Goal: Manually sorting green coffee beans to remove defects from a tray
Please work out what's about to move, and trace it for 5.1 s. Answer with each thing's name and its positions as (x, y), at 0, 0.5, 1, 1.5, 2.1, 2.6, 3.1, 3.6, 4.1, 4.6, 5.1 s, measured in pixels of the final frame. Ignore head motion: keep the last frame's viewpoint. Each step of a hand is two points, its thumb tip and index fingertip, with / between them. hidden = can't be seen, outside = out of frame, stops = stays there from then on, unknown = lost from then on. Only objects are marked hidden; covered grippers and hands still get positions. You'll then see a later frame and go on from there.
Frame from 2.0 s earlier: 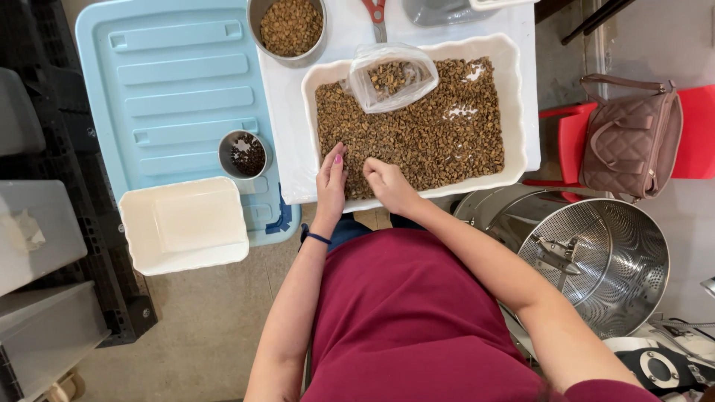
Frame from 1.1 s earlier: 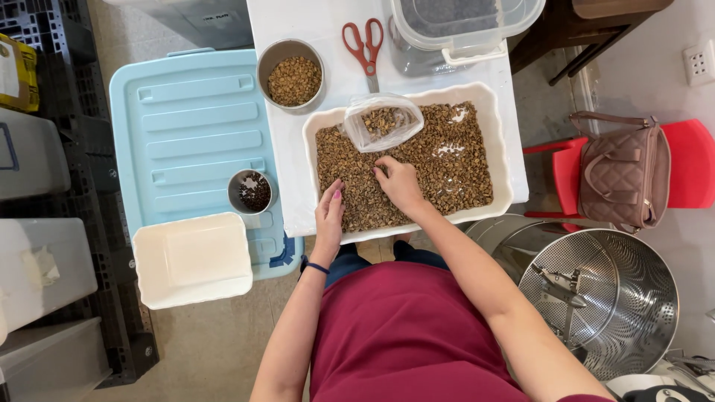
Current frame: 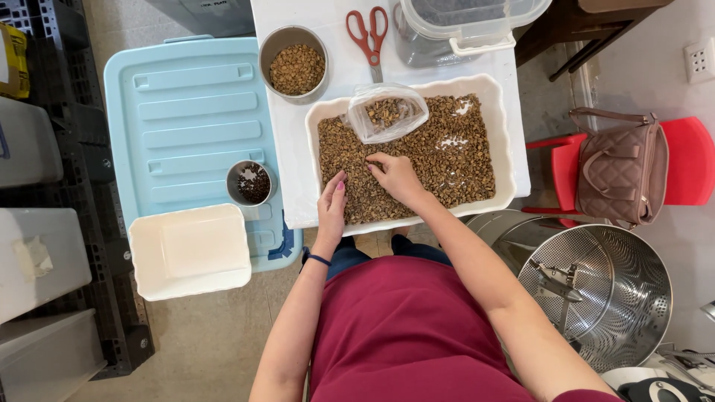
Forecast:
small bunch of picked coffee beans: hidden hidden (375, 166) (386, 121) hidden hidden hidden hidden hidden hidden hidden
right hand: (374, 166)/(364, 161) (372, 168)/(365, 161) (372, 166)/(368, 167) (373, 125)/(381, 119) (385, 177)/(377, 173) (378, 185)/(379, 185) (374, 184)/(381, 188) (364, 186)/(362, 182) (377, 173)/(368, 174) (353, 189)/(349, 186) (353, 188)/(349, 189)

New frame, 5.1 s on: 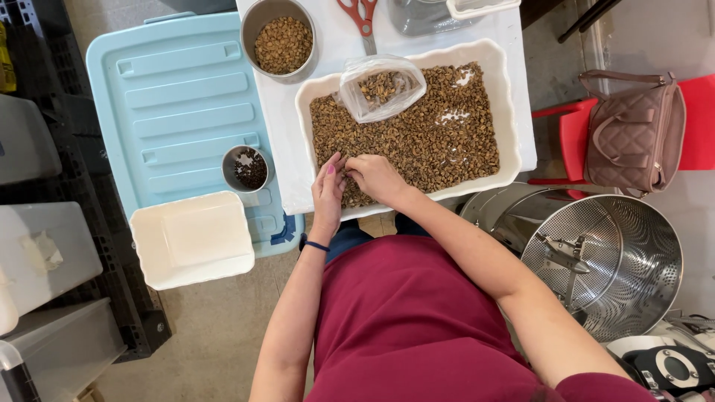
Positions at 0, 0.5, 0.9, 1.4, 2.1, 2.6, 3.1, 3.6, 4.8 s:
left hand: (331, 166)/(338, 152) (327, 166)/(336, 151) (328, 166)/(337, 151) (328, 167)/(337, 153) (329, 166)/(338, 151) (329, 166)/(338, 152) (328, 166)/(338, 151) (330, 167)/(338, 153) (345, 172)/(349, 155)
right hand: (349, 171)/(346, 172) (351, 172)/(345, 168) (352, 172)/(347, 172) (344, 178)/(344, 178) (374, 156)/(366, 163) (355, 163)/(352, 165) (369, 159)/(359, 165) (353, 169)/(352, 169) (393, 150)/(384, 142)

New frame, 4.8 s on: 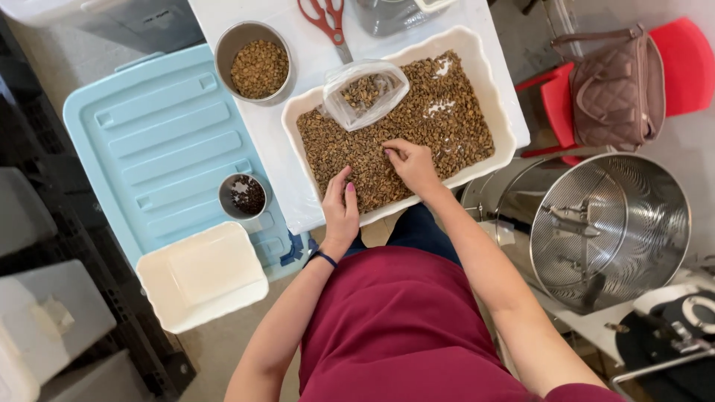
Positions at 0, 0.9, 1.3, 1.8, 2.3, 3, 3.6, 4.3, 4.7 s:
right hand: (389, 153)/(380, 147) (405, 148)/(398, 156) (380, 154)/(371, 154) (407, 138)/(403, 147) (400, 163)/(390, 162) (395, 161)/(389, 157) (393, 160)/(386, 157) (407, 146)/(408, 151) (407, 150)/(406, 150)

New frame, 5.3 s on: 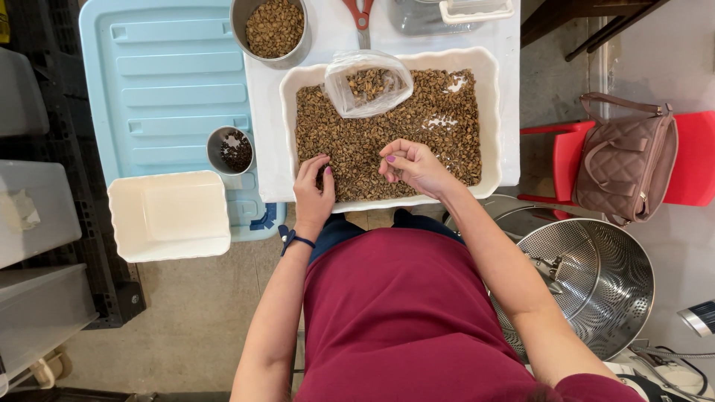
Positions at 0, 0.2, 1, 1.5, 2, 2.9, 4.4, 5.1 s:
small bunch of picked coffee beans: (390, 162) (391, 162) (399, 158) (358, 85) hidden hidden hidden hidden
left hand: (326, 166)/(329, 157) (326, 167)/(330, 158) (326, 168)/(331, 159) (324, 170)/(329, 161) (324, 169)/(328, 159) (324, 169)/(329, 159) (341, 167)/(332, 146) (330, 167)/(329, 147)
right hand: (387, 159)/(381, 155) (387, 157)/(382, 154) (395, 152)/(390, 148) (366, 89)/(347, 73) (374, 140)/(370, 134) (364, 140)/(361, 141) (375, 176)/(377, 166) (362, 142)/(362, 141)

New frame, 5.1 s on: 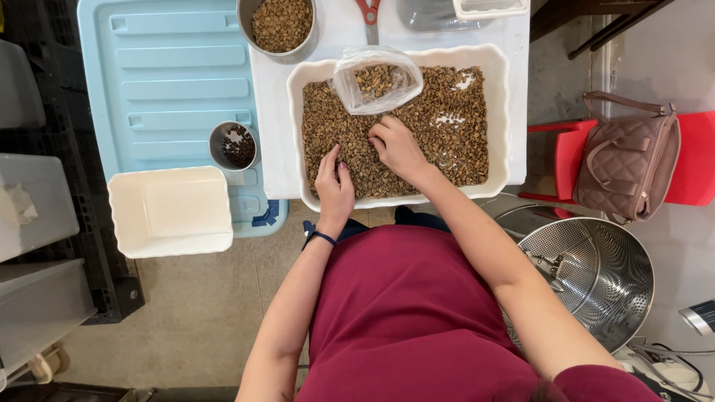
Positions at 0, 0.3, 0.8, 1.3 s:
right hand: (370, 138)/(370, 137) (378, 156)/(370, 155) (360, 172)/(355, 171) (353, 174)/(351, 170)

